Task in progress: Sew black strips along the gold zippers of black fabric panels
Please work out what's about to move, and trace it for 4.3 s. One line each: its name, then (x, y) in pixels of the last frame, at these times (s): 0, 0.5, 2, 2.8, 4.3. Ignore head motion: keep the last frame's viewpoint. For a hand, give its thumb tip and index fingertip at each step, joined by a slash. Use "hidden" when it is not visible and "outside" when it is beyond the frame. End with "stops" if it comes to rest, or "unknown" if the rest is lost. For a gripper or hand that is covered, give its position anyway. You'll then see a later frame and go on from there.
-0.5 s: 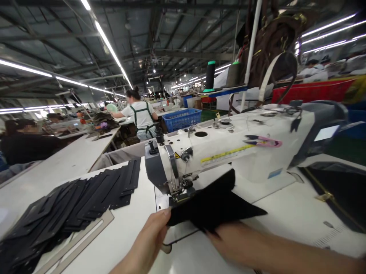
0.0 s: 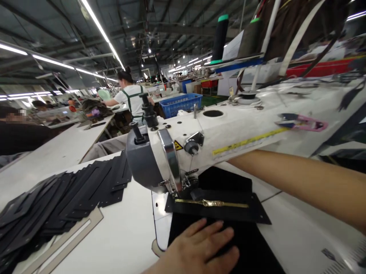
black fabric panel with gold zipper and sewn strip: (220, 213) (225, 221) (215, 213) (216, 208) hidden
left hand: (227, 271)/(238, 254) (182, 236)/(188, 226) (171, 207)/(176, 205) (171, 208)/(176, 207) unknown

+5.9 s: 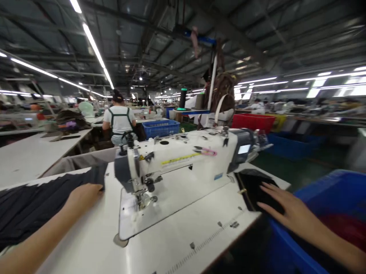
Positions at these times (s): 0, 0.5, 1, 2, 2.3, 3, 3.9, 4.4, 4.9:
black fabric panel with gold zipper: (259, 190) (261, 188) (174, 247) outside outside (168, 247) (167, 241) (164, 249) (162, 244)
black slotted strip: (97, 178) hidden hidden (84, 256) (84, 256) (84, 256) (84, 256) (84, 256) outside
right hand: (261, 203)/(258, 189) (262, 203)/(254, 200) outside/(159, 266) (167, 262)/(167, 270) (170, 252)/(183, 249) (172, 216)/(176, 213) (149, 237)/(141, 217) (149, 241)/(140, 222) (149, 241)/(138, 224)

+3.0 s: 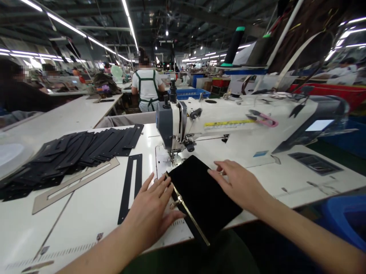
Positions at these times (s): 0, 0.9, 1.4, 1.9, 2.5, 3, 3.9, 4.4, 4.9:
black fabric panel with gold zipper: (203, 198) (204, 195) (203, 198) (200, 196) (202, 196) (209, 199) (206, 190) (207, 182) (206, 182)
black slotted strip: (132, 185) (132, 185) (132, 185) (143, 206) (153, 186) (180, 204) (176, 201) (171, 188) (173, 191)
left hand: (183, 212)/(178, 189) (185, 213)/(178, 179) (186, 233)/(186, 232) (135, 249)/(140, 207) (141, 173)/(147, 172) (169, 185)/(175, 183) (170, 185)/(178, 176) unknown
right hand: (208, 175)/(209, 175) (182, 186)/(174, 170) (182, 189)/(174, 174) (182, 189)/(173, 174) (183, 187)/(176, 172) (188, 188)/(177, 173) (184, 186)/(177, 170) (187, 187)/(182, 167) (188, 189)/(184, 167)

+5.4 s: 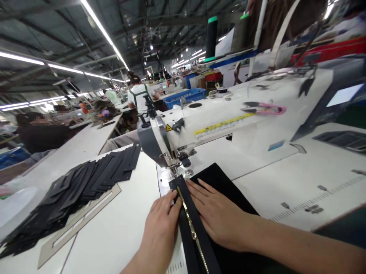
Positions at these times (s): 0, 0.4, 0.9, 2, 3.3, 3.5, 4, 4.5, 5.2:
black fabric panel with gold zipper: (220, 217) (216, 208) (208, 191) (211, 195) (214, 196) (215, 196) (211, 187) (205, 178) (205, 181)
black slotted strip: (192, 227) (189, 218) (186, 200) (189, 203) (186, 204) (187, 203) (185, 196) (182, 185) (185, 188)
left hand: (173, 210)/(183, 199) (176, 203)/(183, 193) (177, 192)/(182, 183) (177, 191)/(184, 183) (172, 197)/(180, 190) (174, 196)/(181, 191) (175, 188)/(180, 183) (172, 182)/(178, 178) (172, 197)/(180, 185)
right hand: (195, 213)/(178, 193) (196, 206)/(177, 188) (194, 195)/(178, 180) (194, 195)/(179, 180) (203, 240)/(190, 241) (200, 237)/(190, 238) (193, 219)/(185, 216) (190, 204)/(184, 207) (183, 173)/(183, 177)

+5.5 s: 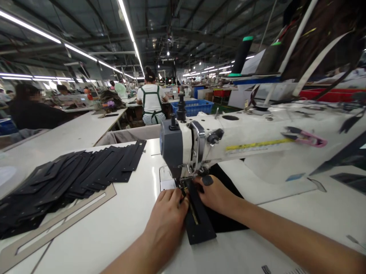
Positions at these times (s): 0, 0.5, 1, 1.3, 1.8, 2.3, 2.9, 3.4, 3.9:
black fabric panel with gold zipper: (217, 202) (217, 197) (223, 200) (224, 196) (218, 186) (215, 183) (214, 179) (212, 177) (211, 177)
black slotted strip: (195, 208) (195, 207) (191, 204) (192, 200) (190, 191) (188, 187) (188, 186) (185, 185) (184, 186)
left hand: (182, 209)/(190, 200) (182, 212)/(191, 202) (185, 219)/(191, 213) (190, 215)/(192, 211) (185, 196)/(189, 193) (182, 204)/(189, 201) (179, 192)/(185, 192) stops
right hand: (194, 187)/(193, 191) (197, 191)/(194, 192) (204, 239)/(192, 236) (201, 230)/(191, 231) (194, 213)/(187, 213) (200, 210)/(188, 211) (193, 204)/(184, 202) (197, 186)/(185, 188) (194, 188)/(187, 191)

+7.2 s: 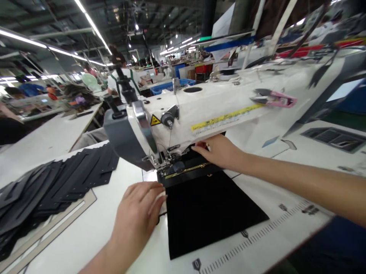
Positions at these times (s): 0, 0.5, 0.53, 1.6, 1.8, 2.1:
black fabric panel with gold zipper: (209, 198) (202, 195) (202, 195) (200, 198) (203, 194) (206, 192)
black slotted strip: (188, 170) (194, 165) stops
left hand: (165, 197)/(170, 191) (154, 183)/(161, 185) (154, 184)/(161, 185) (161, 189)/(167, 187) stops
right hand: (192, 151)/(196, 152) (170, 192)/(168, 183) (170, 193)/(167, 184) (173, 196)/(174, 197) (174, 185)/(172, 182) (173, 186)/(168, 178)

